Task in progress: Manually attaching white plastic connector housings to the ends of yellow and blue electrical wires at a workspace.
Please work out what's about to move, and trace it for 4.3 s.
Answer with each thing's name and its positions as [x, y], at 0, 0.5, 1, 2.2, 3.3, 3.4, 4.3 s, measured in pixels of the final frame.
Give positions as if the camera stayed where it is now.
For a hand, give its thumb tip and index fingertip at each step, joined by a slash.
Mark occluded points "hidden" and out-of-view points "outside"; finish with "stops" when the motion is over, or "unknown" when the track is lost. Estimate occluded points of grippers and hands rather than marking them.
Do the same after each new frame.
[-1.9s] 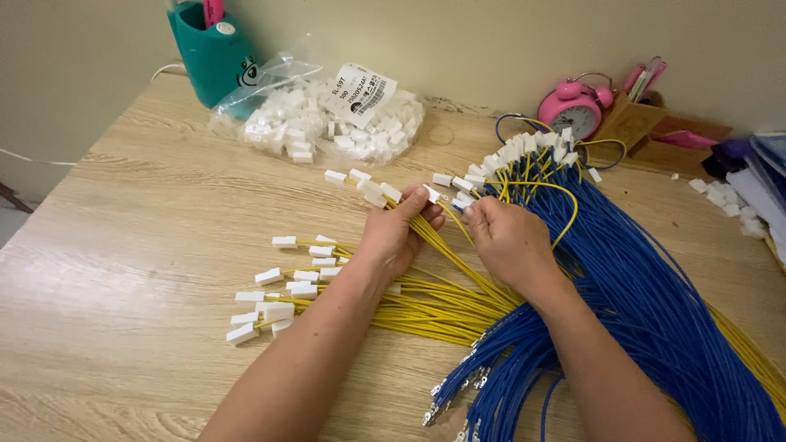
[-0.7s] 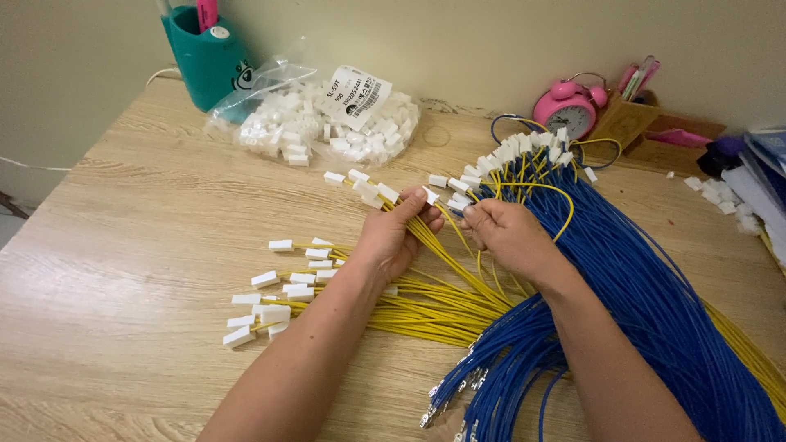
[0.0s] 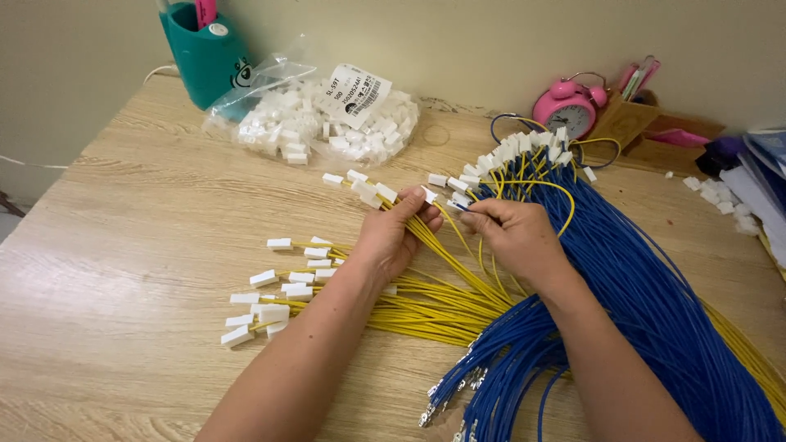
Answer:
yellow wire with white connector: [454, 226] [455, 226] [459, 228] [464, 240] [477, 216] hidden hidden
blue wire with metal terminal: [464, 209] [461, 209] [463, 211] [461, 215] [488, 196] hidden hidden
left hand: [423, 190]/[422, 194] [422, 191]/[421, 196] [427, 191]/[424, 188] [439, 202]/[434, 197] [429, 226]/[436, 176] [433, 228]/[442, 177] [440, 213]/[444, 187]
right hand: [471, 212]/[463, 218] [471, 214]/[460, 215] [467, 217]/[464, 215] [467, 215]/[466, 226] [485, 208]/[490, 191] [483, 204]/[489, 184] [444, 188]/[442, 196]

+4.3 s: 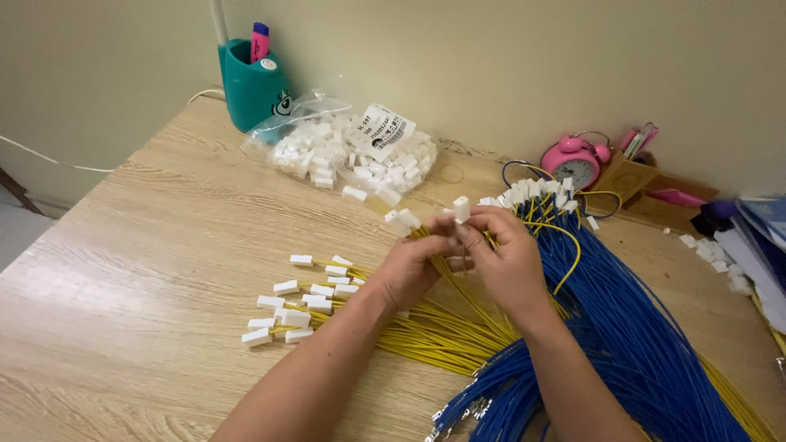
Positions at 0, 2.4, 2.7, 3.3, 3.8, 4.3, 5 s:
yellow wire with white connector: [465, 239] [473, 243] [473, 243] [477, 240] [484, 246] [490, 254] [488, 256]
blue wire with metal terminal: hidden hidden [513, 344] [524, 283] [493, 238] [493, 236] [487, 241]
left hand: [461, 245]/[466, 222] [438, 223]/[440, 223] [441, 224]/[441, 228] [443, 219]/[448, 229] [445, 221]/[441, 229] [452, 224]/[448, 231] [452, 225]/[451, 229]
right hand: [467, 223]/[464, 230] [592, 322]/[576, 302] [516, 347]/[518, 339] [528, 281]/[535, 299] [498, 238]/[494, 236] [494, 238]/[495, 235] [494, 243]/[488, 243]

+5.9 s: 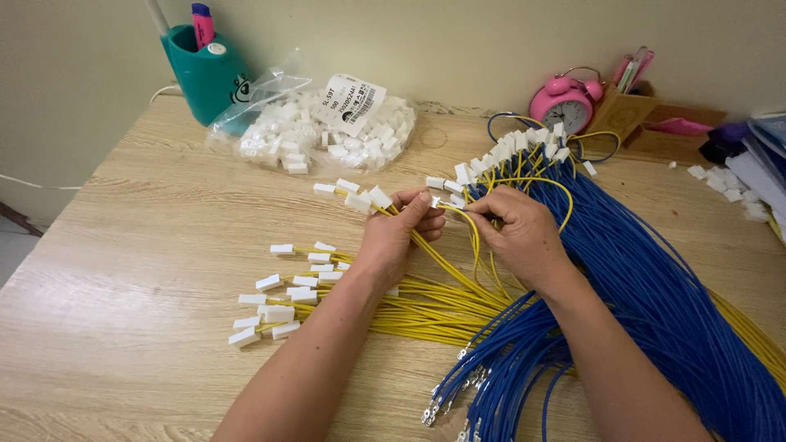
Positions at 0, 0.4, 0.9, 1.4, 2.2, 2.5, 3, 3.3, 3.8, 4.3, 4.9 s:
yellow wire with white connector: hidden hidden hidden hidden hidden hidden hidden hidden [427, 220] [463, 198] [463, 221]
left hand: [428, 195]/[428, 194] [428, 194]/[428, 191] [434, 197]/[431, 191] [442, 204]/[439, 196] [447, 212]/[443, 204] [443, 208]/[438, 205] [436, 196]/[416, 176] [399, 179]/[426, 167] [424, 193]/[435, 173] [416, 190]/[424, 173] [402, 178]/[410, 161]
right hand: [472, 208]/[467, 216] [471, 210]/[469, 217] [473, 212]/[472, 219] [470, 217]/[472, 223] [465, 216]/[464, 223] [471, 214]/[467, 207] [460, 224]/[448, 221] [427, 229]/[420, 230] [424, 225]/[432, 225] [463, 201]/[459, 211] [487, 229]/[492, 243]

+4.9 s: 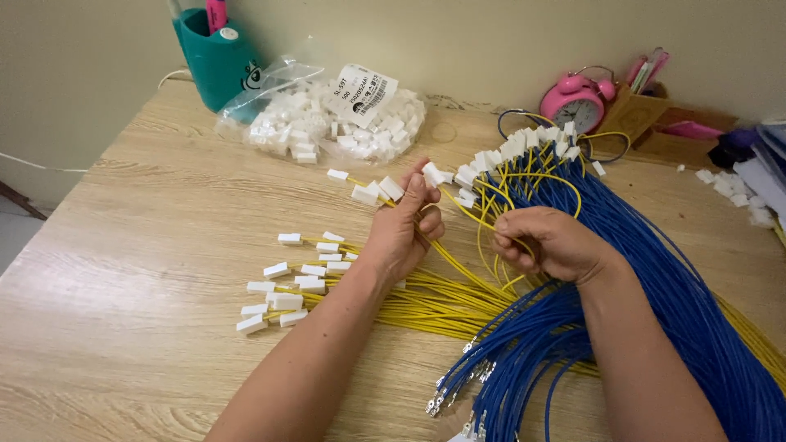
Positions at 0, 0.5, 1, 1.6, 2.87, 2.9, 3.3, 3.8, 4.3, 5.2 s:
small bunch of yellow wires with white connectors: [442, 252] [440, 249] [442, 251] [444, 261] [448, 269] stops
yellow wire with white connector: [476, 220] [472, 205] [478, 204] [493, 209] [485, 218] stops
blue wire with metal terminal: hidden hidden [498, 318] [531, 193] [497, 211] [497, 211] [498, 213] [498, 213] [499, 213] [492, 215]
left hand: [418, 174]/[425, 157] [432, 182]/[430, 186] [432, 181]/[427, 170] [446, 187]/[447, 181] [454, 200]/[454, 197] [453, 200]/[454, 197] [453, 198]/[453, 196] [454, 198]/[452, 196] [455, 197]/[453, 195] [462, 201]/[461, 198]
right hand: [500, 229]/[505, 243] [493, 233]/[493, 215] [496, 320]/[503, 310] [532, 182]/[536, 176] [505, 212]/[503, 214] [506, 211]/[504, 215] [507, 212]/[505, 218] [506, 214]/[504, 220] [507, 213]/[507, 219] [501, 212]/[500, 219]

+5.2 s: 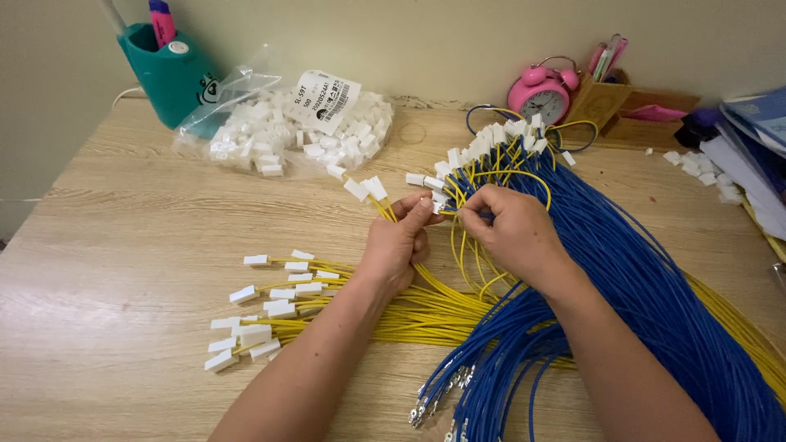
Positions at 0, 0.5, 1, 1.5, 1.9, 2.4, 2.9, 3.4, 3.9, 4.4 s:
small bunch of yellow wires with white connectors: [422, 271] [423, 274] [424, 277] [414, 254] [412, 243] [419, 251] [414, 243] [418, 260] stops
yellow wire with white connector: hidden hidden hidden hidden hidden [412, 223] [440, 219] [443, 213] [450, 218] [451, 214]
left hand: [429, 201]/[429, 197] [428, 202]/[421, 197] [432, 203]/[427, 198] [389, 181]/[401, 178] [383, 180]/[427, 169] [390, 179]/[436, 162] [399, 186]/[405, 168] [397, 175]/[407, 167] [414, 186]/[412, 181] [412, 189]/[406, 184]
right hand: [467, 209]/[466, 216] [461, 212]/[461, 217] [458, 215]/[458, 220] [474, 191]/[480, 163] [411, 236]/[408, 229] [409, 229]/[406, 244] [425, 213]/[433, 223] [443, 216]/[448, 231] [454, 229]/[454, 232] [444, 356]/[448, 356]

